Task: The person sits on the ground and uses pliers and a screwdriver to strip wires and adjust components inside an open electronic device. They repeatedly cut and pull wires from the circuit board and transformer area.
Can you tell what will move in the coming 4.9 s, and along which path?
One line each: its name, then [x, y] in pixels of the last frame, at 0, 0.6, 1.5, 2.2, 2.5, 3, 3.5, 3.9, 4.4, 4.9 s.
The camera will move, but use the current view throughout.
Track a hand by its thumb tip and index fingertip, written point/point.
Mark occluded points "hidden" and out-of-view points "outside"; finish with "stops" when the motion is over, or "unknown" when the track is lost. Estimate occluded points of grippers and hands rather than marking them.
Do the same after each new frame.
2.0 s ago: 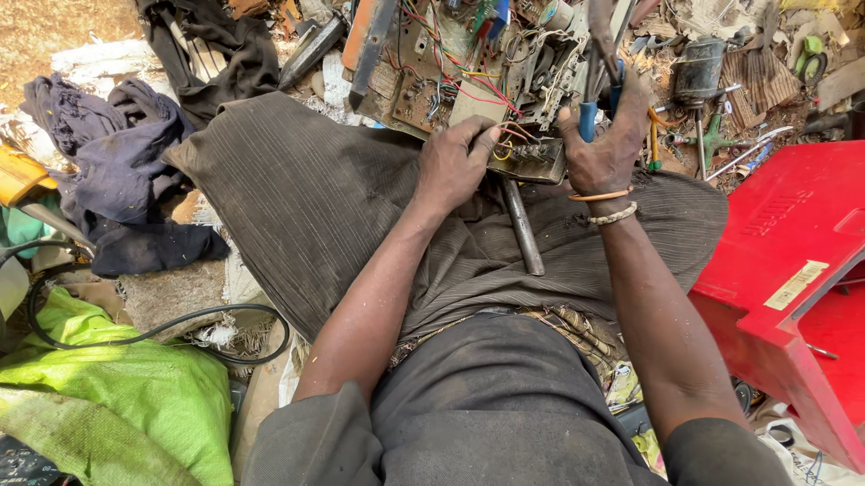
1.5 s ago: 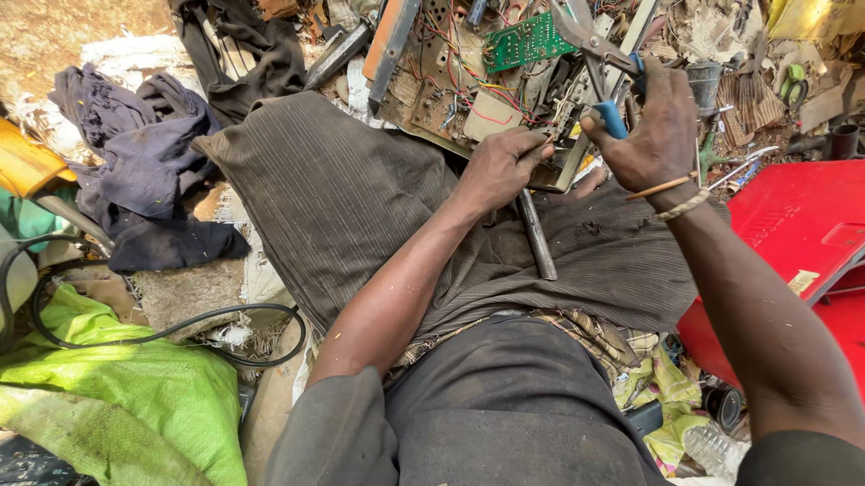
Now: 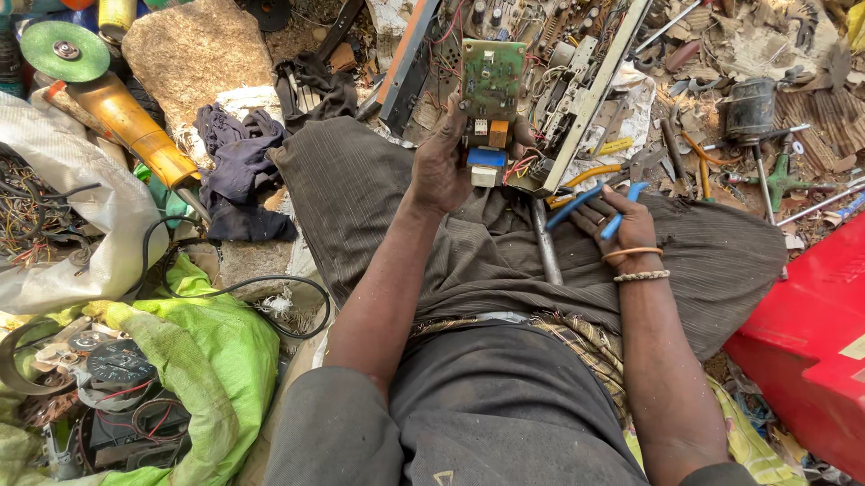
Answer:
blue-handled metal snips: [608, 196] [635, 179] [635, 179] [635, 179] [635, 179] [698, 167] [625, 122] [577, 129] [563, 132] [555, 134]
small green circuit board: [491, 94] [478, 95] [568, 206] hidden hidden hidden hidden hidden hidden hidden
left hand: [451, 102]/[507, 97] [450, 101]/[495, 97] [517, 177]/[532, 148] [416, 70]/[384, 41] [510, 151]/[500, 120] [533, 170]/[528, 162] [529, 180]/[528, 169] [523, 187]/[520, 175] [516, 175]/[515, 166] [526, 181]/[518, 165]
right hand: [608, 189]/[597, 190] [586, 215]/[579, 227] [578, 226]/[603, 180] [667, 141]/[707, 123] [621, 151]/[681, 132] [695, 202]/[731, 170] [626, 189]/[631, 138] [666, 150]/[614, 107] [617, 141]/[611, 117] [617, 132]/[609, 111]

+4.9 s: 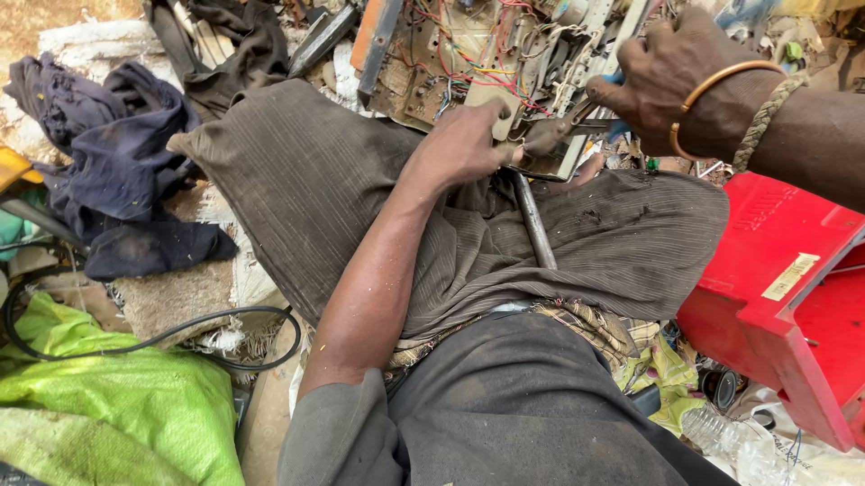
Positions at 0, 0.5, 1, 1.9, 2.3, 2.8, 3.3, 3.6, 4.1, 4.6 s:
blue-handled metal snips: [588, 115] [566, 122] [586, 108] [552, 113] [561, 120] [703, 46] [651, 42] [660, 48] [662, 64] [669, 72]
open electronic device chassis: [500, 43] [500, 43] [500, 43] [500, 43] [500, 43] [500, 43] [500, 43] [500, 43] [500, 43] [562, 38]
bunch of thin multicolored wires: [487, 72] [487, 72] [487, 72] [487, 72] [487, 72] [509, 49] [499, 31] [497, 39] [451, 117] [460, 69]
left hand: [510, 150]/[496, 129] [502, 159]/[494, 153] [509, 168]/[502, 149] [487, 148]/[487, 147] [488, 148]/[491, 146] [512, 85]/[525, 62] [502, 39]/[492, 53] [498, 39]/[494, 52] [477, 152]/[472, 142] [506, 48]/[442, 7]
right hand: [628, 104]/[614, 75] [597, 120]/[598, 86] [634, 99]/[604, 60] [562, 120]/[570, 83] [585, 125]/[594, 102] [640, 85]/[689, 19] [589, 90]/[654, 39] [596, 85]/[653, 44] [596, 103]/[647, 54] [586, 115]/[649, 63]

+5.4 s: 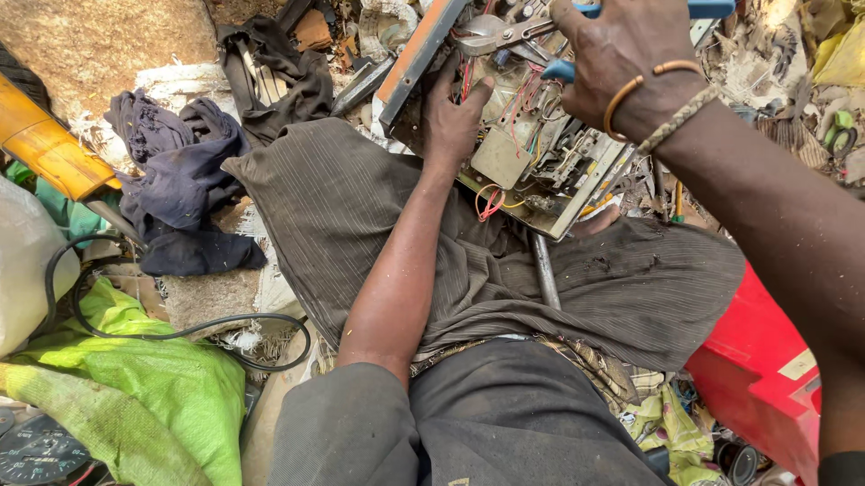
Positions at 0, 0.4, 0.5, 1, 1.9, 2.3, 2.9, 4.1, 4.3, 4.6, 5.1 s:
blue-handled metal snips: [538, 38] [507, 14] [502, 11] [524, 25] [511, 36] [508, 39] [506, 46] [500, 54] [497, 57] [493, 56] [494, 43]
left hand: [491, 77]/[463, 42] [484, 78]/[454, 45] [485, 80]/[455, 47] [491, 91]/[473, 76] [490, 113]/[474, 104] [492, 113]/[478, 107] [492, 116]/[479, 112] [486, 127]/[478, 120] [479, 129]/[474, 124] [481, 125]/[476, 124] [489, 122]/[477, 125]
right hand: [576, 76]/[568, 17] [555, 40]/[581, 16] [544, 35]/[570, 12] [579, 48]/[561, 12] [545, 61]/[554, 27] [540, 63]/[541, 36] [546, 69]/[546, 33] [535, 82]/[529, 42] [531, 81]/[528, 37] [523, 82]/[510, 31] [528, 56]/[517, 21]

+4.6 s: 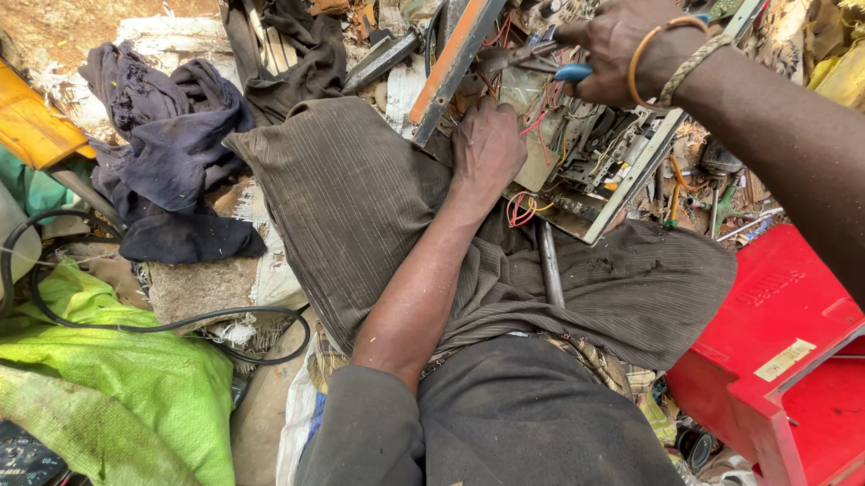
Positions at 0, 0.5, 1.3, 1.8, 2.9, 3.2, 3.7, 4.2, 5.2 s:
blue-handled metal snips: [537, 58] [535, 42] [673, 105] [586, 44] [640, 66] [575, 54] [561, 53] [570, 69] [648, 175]
bunch of thin multicolored wires: [492, 90] [493, 91] [515, 124] [517, 104] [543, 95] [537, 104] [533, 104] [540, 107] [539, 96]
left hand: [510, 128]/[504, 125] [519, 125]/[506, 127] [533, 126]/[507, 107] [521, 126]/[514, 105] [542, 114]/[533, 113] [548, 117]/[531, 118] [550, 115]/[528, 123] [554, 125]/[532, 129] [537, 114]/[525, 147]
right hand: [567, 90]/[557, 32] [572, 60]/[561, 20] [664, 142]/[718, 82] [638, 56]/[646, 37] [670, 95]/[703, 101] [582, 76]/[602, 80] [585, 75]/[596, 80] [604, 91]/[629, 76] [674, 213]/[692, 145]

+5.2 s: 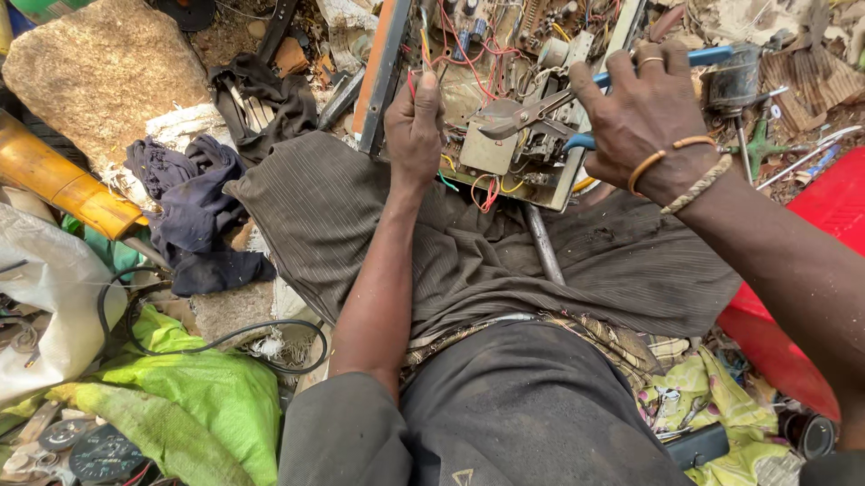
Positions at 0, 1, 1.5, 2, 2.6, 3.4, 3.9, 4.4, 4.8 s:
blue-handled metal snips: [561, 111] [551, 126] [689, 159] [661, 198] [650, 206] [633, 178] outside outside outside
left hand: [423, 85]/[433, 118] outside unknown
right hand: [602, 140]/[587, 70] [564, 166]/[584, 113] [653, 193]/[666, 172] [651, 220]/[639, 195] [638, 249]/[629, 189] [597, 219]/[649, 166] [570, 29]/outside [551, 20]/[572, 2] [564, 15]/outside

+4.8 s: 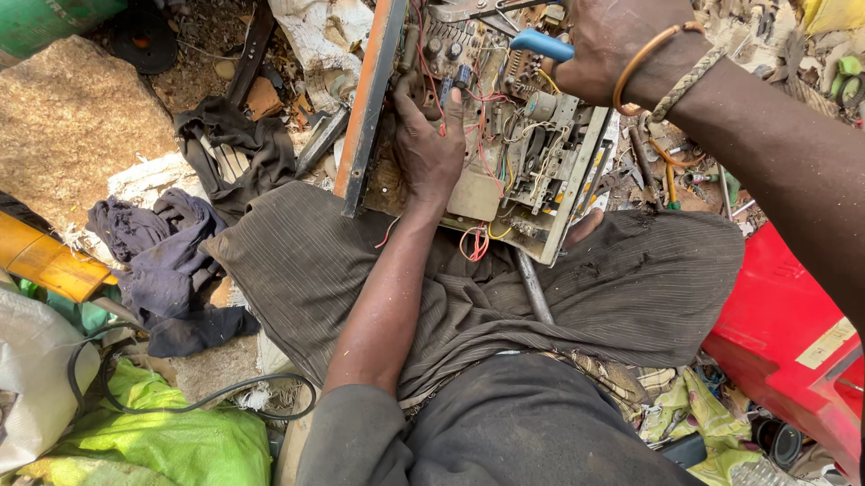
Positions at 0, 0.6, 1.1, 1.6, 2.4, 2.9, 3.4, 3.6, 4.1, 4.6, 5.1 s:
blue-handled metal snips: [511, 16] [503, 8] [497, 12] [496, 19] [512, 19] [519, 24] [548, 18] [561, 16] [599, 9] [660, 194] [630, 236]
thin red wire: [434, 88] [434, 69] [436, 62] [434, 63] [452, 49] [451, 46] [463, 52] [464, 50] [544, 61] [32, 295] outside
left hand: [459, 96]/[417, 74] [457, 85]/[417, 68] [443, 82]/[436, 74] [441, 89]/[436, 85] [472, 81]/[467, 73] [472, 75]/[466, 66] [477, 75]/[469, 66] [477, 75]/[472, 68] [521, 101]/[516, 85] [120, 352]/[119, 341] outside
right hand: [560, 61]/[591, 42] [551, 57]/[586, 36] [556, 51]/[577, 35] [560, 61]/[566, 35] [556, 71]/[597, 57] [565, 55]/[591, 44] unknown

